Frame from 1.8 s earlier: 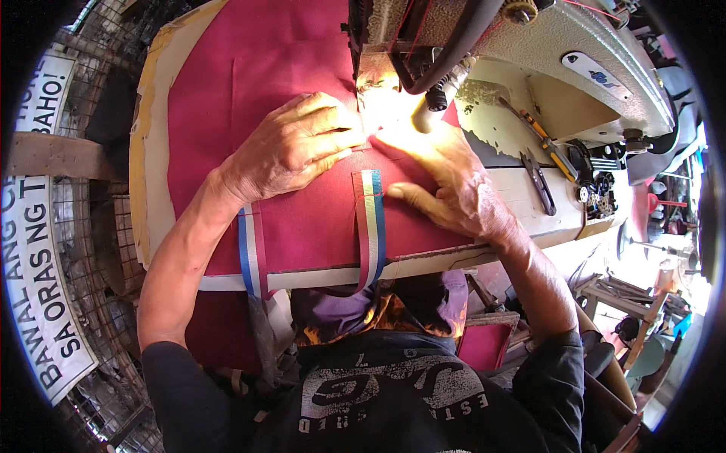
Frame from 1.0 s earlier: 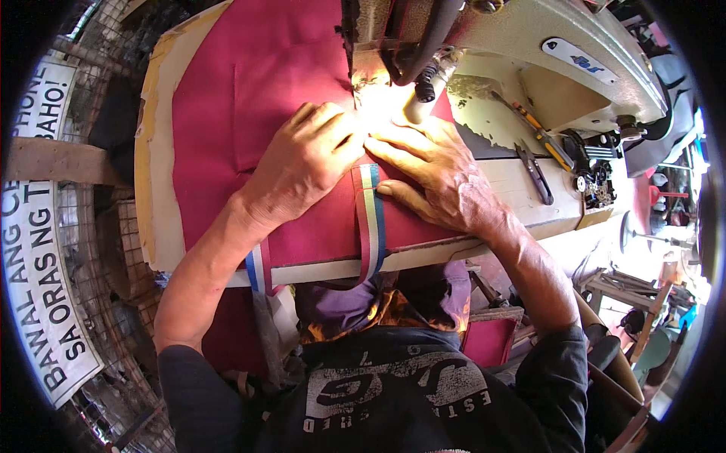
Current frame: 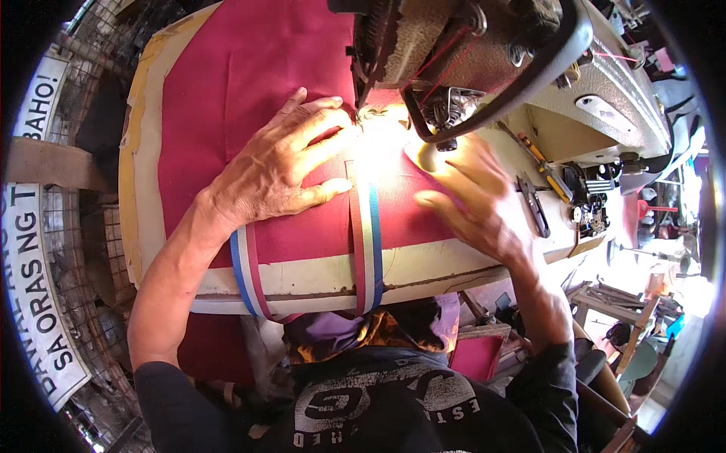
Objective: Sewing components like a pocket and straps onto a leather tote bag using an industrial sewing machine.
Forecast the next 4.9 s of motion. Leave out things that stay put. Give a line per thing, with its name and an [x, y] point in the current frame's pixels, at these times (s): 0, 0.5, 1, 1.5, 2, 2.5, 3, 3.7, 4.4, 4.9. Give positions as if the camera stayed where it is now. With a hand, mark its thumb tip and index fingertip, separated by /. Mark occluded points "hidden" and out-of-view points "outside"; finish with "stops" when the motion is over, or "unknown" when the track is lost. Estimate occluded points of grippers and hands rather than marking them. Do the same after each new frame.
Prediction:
red tote bag panel with pocket and striped strap: [290, 116] [289, 98] [290, 99] [289, 102] [290, 105] stops
left hand: [346, 180]/[357, 132] [349, 168]/[355, 125] [361, 177]/[356, 121] [363, 179]/[355, 115] [365, 170]/[357, 118] [369, 181]/[362, 127] [371, 190]/[364, 132] [369, 183]/[360, 139] [359, 184]/[361, 130] [358, 173]/[353, 122]
right hand: [420, 199]/[420, 161] [669, 94]/[668, 86] [649, 171]/[656, 161] [652, 169]/[654, 156] [623, 184]/[628, 169] [577, 191]/[590, 172] [575, 190]/[590, 172] unknown

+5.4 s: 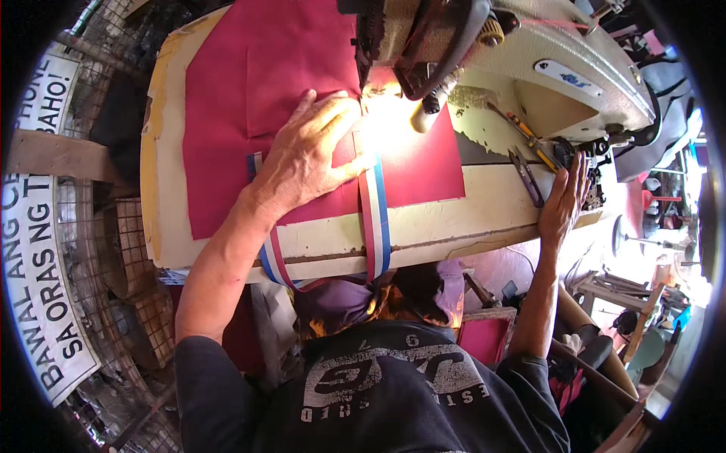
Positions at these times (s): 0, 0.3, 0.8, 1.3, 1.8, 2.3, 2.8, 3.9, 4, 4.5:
red tote bag panel with pocket and striped strap: [303, 96] [303, 93] [304, 91] [302, 87] [300, 93] [252, 167] [235, 184] [234, 178] [234, 184] [237, 183]
dark metal thread snips: [526, 178] [526, 178] [526, 178] [526, 178] [526, 178] [526, 178] [526, 178] [343, 191] [345, 194] [294, 244]
left hand: [369, 157]/[361, 111] [371, 158]/[362, 115] [363, 148]/[347, 98] [358, 137]/[353, 96] [367, 134]/[355, 86] [338, 221]/[300, 158] [325, 207]/[301, 181] [308, 144]/[315, 144] [218, 127]/[236, 114] [219, 256]/[210, 251]

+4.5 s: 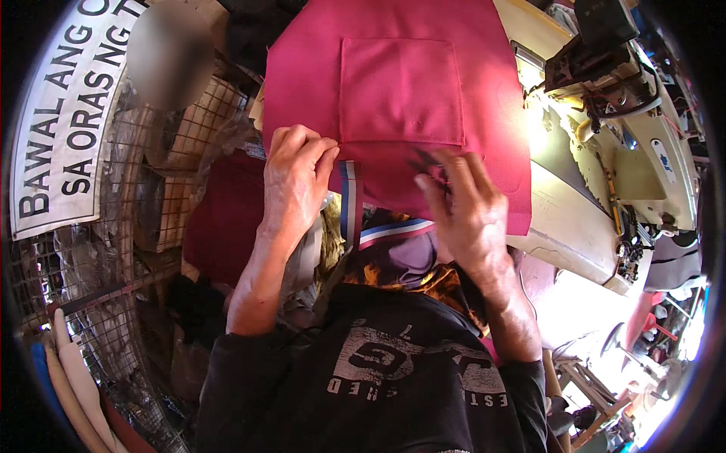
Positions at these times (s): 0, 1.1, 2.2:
red tote bag panel with pocket and striped strap: [400, 96] [400, 99] [373, 65]
dark metal thread snips: [438, 172] hidden [437, 199]
left hand: [336, 152]/[332, 141] [330, 166]/[332, 158] [400, 150]/[393, 118]
right hand: [425, 179]/[437, 155] [356, 164]/[363, 151] [403, 212]/[431, 152]

